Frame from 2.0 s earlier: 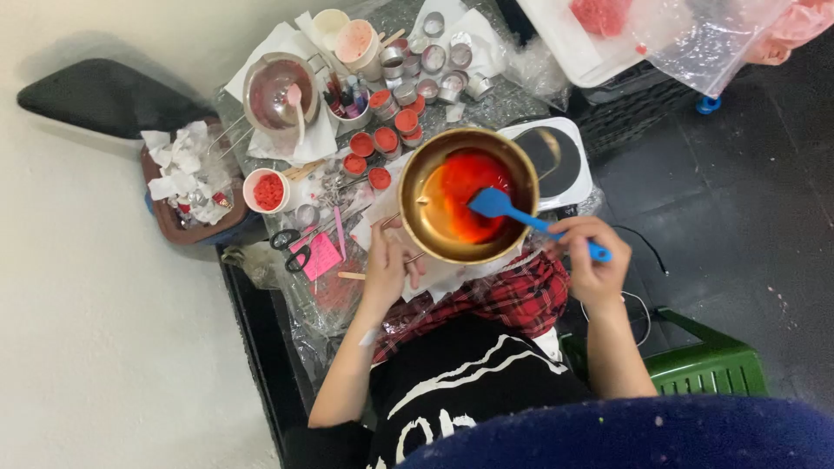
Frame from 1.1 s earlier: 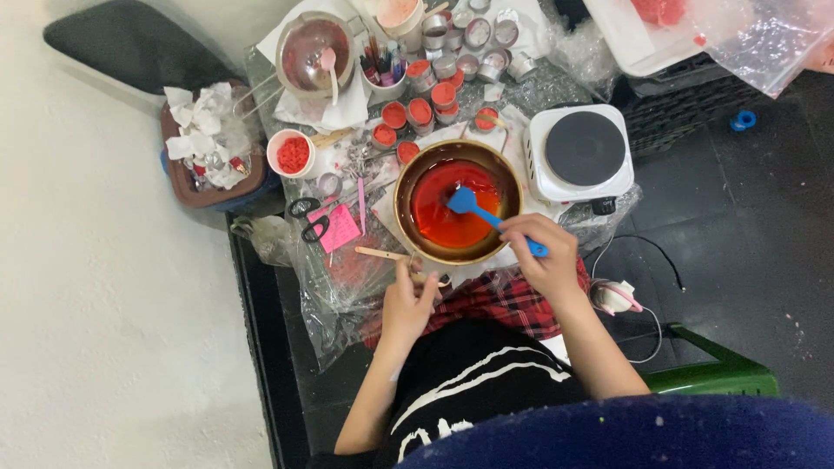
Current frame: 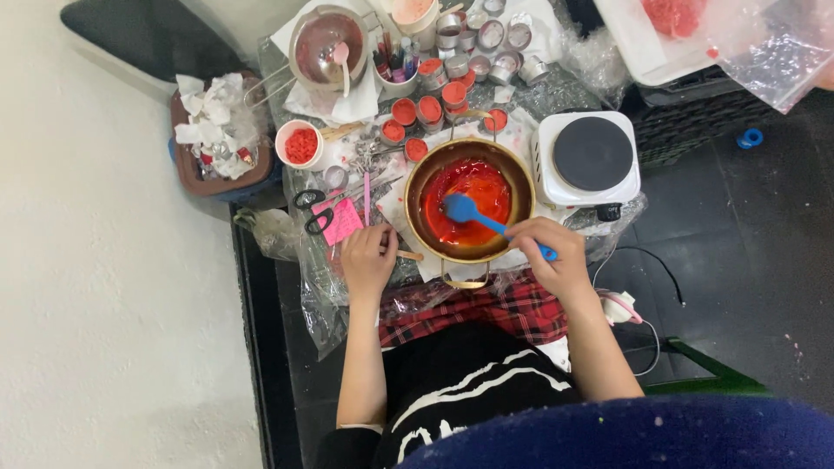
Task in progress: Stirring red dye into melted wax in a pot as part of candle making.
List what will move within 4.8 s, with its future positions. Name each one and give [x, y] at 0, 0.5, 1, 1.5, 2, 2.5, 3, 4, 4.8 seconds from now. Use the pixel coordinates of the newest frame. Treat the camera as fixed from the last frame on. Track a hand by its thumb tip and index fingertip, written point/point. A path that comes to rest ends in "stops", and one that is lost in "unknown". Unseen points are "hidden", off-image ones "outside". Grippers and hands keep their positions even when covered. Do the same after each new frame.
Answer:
blue silicone spatula: [495, 225] [498, 243] [508, 241] [515, 247] [489, 244] [495, 221] [505, 245] stops
right hand: [528, 231]/[520, 241] [535, 242]/[525, 253] [520, 240]/[525, 241] [524, 239]/[523, 245] [502, 241]/[501, 242] [498, 233]/[502, 232] [514, 238]/[512, 246] [533, 235]/[525, 246] [526, 242]/[519, 250]

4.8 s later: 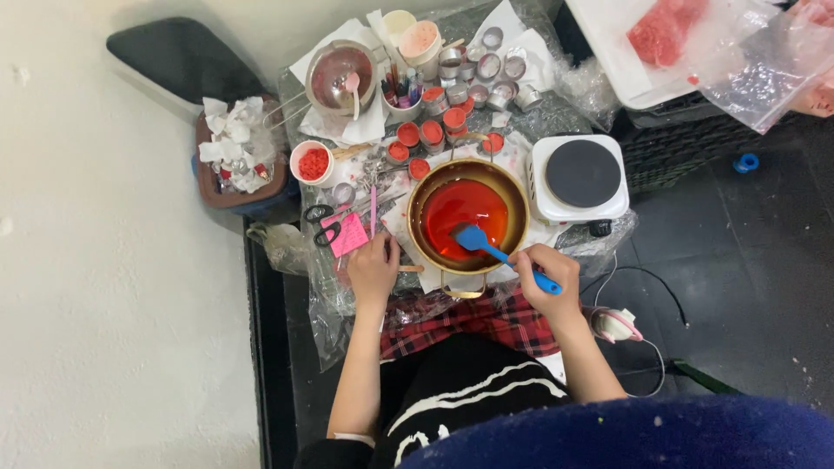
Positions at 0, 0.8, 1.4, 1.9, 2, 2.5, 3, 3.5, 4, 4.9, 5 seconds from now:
blue silicone spatula: [504, 258] [501, 258] [519, 253] [528, 263] [505, 243] [499, 258] [521, 245] [512, 237] [502, 240] [495, 251] [502, 260]
right hand: [520, 253]/[514, 261] [519, 253]/[515, 263] [540, 244]/[530, 254] [546, 250]/[534, 264] [521, 240]/[516, 249] [519, 246]/[516, 256] [539, 234]/[528, 244] [524, 235]/[519, 243] [519, 238]/[518, 245] [510, 247]/[510, 248] [521, 254]/[520, 260]

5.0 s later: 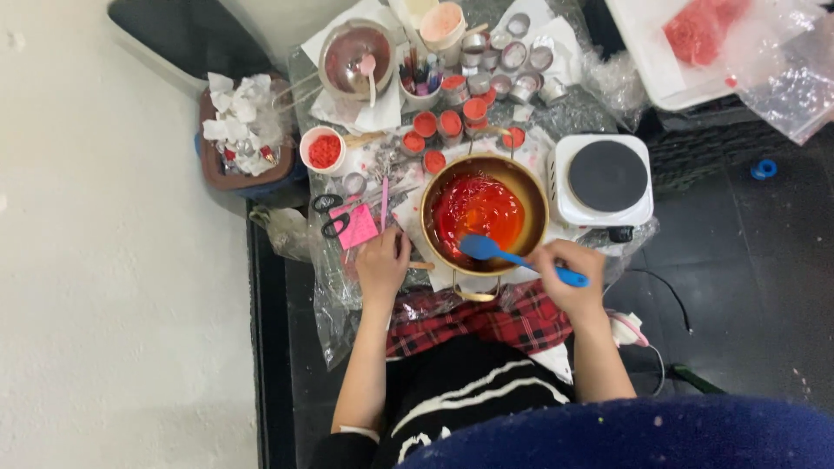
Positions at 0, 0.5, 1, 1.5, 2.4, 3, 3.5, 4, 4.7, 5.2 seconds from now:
blue silicone spatula: [519, 261] [538, 244] [531, 246] [530, 246] [529, 246] [529, 248] [528, 247] [539, 269] [537, 254] [501, 261]
left hand: [403, 233]/[398, 234] [401, 234]/[396, 234] [364, 169]/[364, 172] [359, 164]/[360, 167] [380, 172]/[374, 174] [490, 197]/[492, 174] [496, 219]/[498, 214] [435, 178]/[431, 170] [382, 166]/[369, 143] [388, 234]/[386, 228]
right hand: [539, 255]/[537, 261] [555, 239]/[551, 251] [547, 247]/[547, 259] [546, 248]/[547, 258] [544, 251]/[546, 260] [542, 251]/[544, 260] [542, 252]/[543, 259] [557, 254]/[552, 265] [542, 256]/[544, 263] [508, 262]/[512, 266]

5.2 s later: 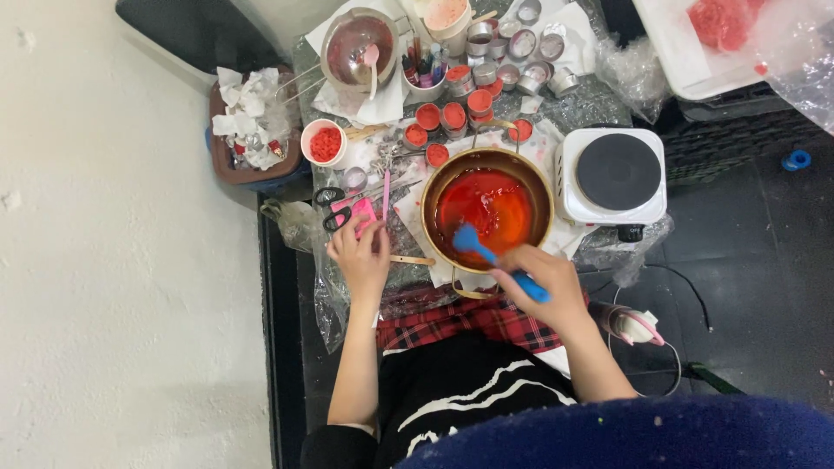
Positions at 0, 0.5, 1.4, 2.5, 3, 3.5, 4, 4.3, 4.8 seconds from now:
blue silicone spatula: [496, 261] [505, 251] [511, 251] [519, 240] [497, 263] [439, 216] [448, 206] [457, 209] [526, 241]
thin pink stick tool: [386, 195] [373, 199] [372, 198] [381, 228] stops
left hand: [384, 231]/[381, 225] [367, 225]/[361, 223] [386, 212]/[379, 210] [356, 179]/[351, 175] [275, 193]/[266, 189] [282, 191]/[274, 184] [282, 165]/[277, 160] [271, 181]/[252, 166] [453, 240]/[444, 222]
right hand: [503, 262]/[508, 266] [516, 254]/[521, 259] [522, 256]/[523, 257] [530, 248]/[532, 250] [493, 266]/[503, 264] [416, 221]/[434, 205] [430, 216]/[444, 195] [439, 218]/[453, 200] [545, 241]/[549, 239]

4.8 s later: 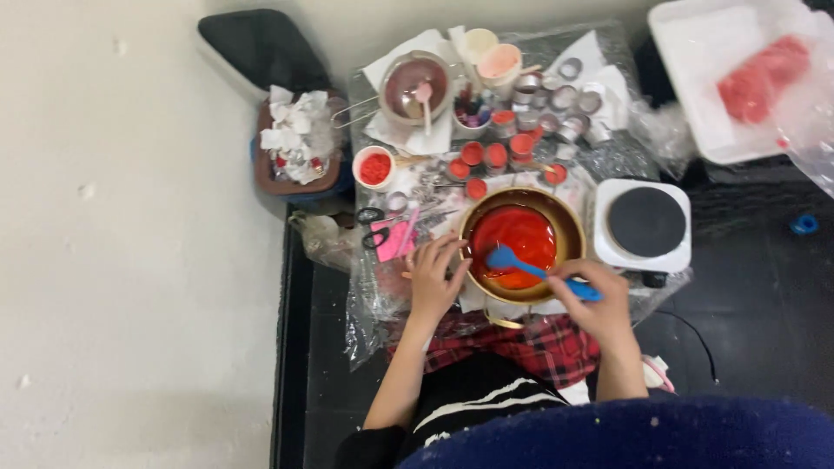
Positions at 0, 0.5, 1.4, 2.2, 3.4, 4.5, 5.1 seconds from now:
gold metal pot: [521, 245] [521, 245] [521, 245] [521, 245] [521, 245] [521, 245] [510, 261]
blue silicone spatula: [540, 272] [544, 298] [568, 291] [546, 286] [542, 279] [530, 313] [549, 290]
left hand: [468, 262]/[463, 243] [459, 264]/[451, 250] [447, 261]/[444, 248] [447, 266]/[444, 251] [451, 267]/[447, 254] [486, 337]/[488, 324] [531, 352]/[529, 333]
right hand: [557, 275]/[561, 274] [561, 310]/[564, 311] [576, 302]/[574, 310] [555, 301]/[552, 306] [540, 292]/[545, 295] [541, 315]/[539, 318] [553, 300]/[553, 301]

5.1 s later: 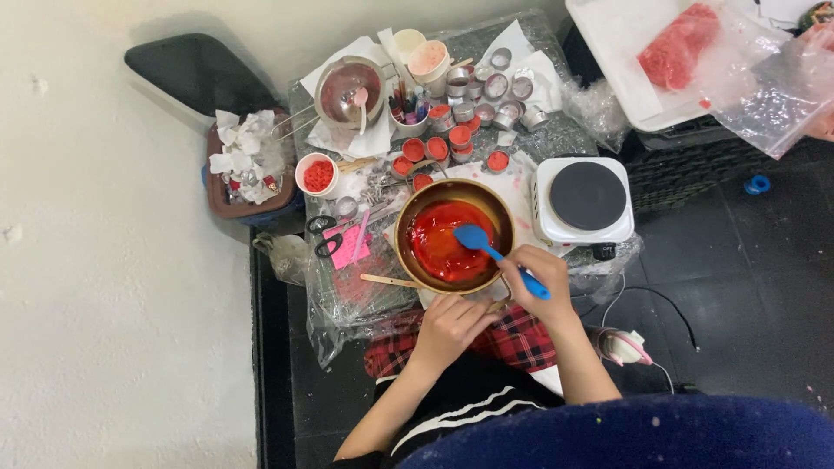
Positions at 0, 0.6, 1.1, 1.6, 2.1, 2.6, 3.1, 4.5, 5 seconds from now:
blue silicone spatula: [499, 258] [466, 273] [480, 255] [498, 266] [473, 274] [475, 256] [517, 244] [485, 266] [508, 246]
left hand: [494, 319]/[488, 301] [376, 245]/[376, 242] [389, 249]/[387, 243] stops
right hand: [504, 266]/[505, 267] [471, 283]/[476, 283] [478, 271]/[485, 269] [492, 266]/[495, 274] [478, 272]/[480, 278] [473, 278]/[481, 274] [528, 263]/[536, 252] [501, 261]/[502, 269] [506, 243]/[506, 252]

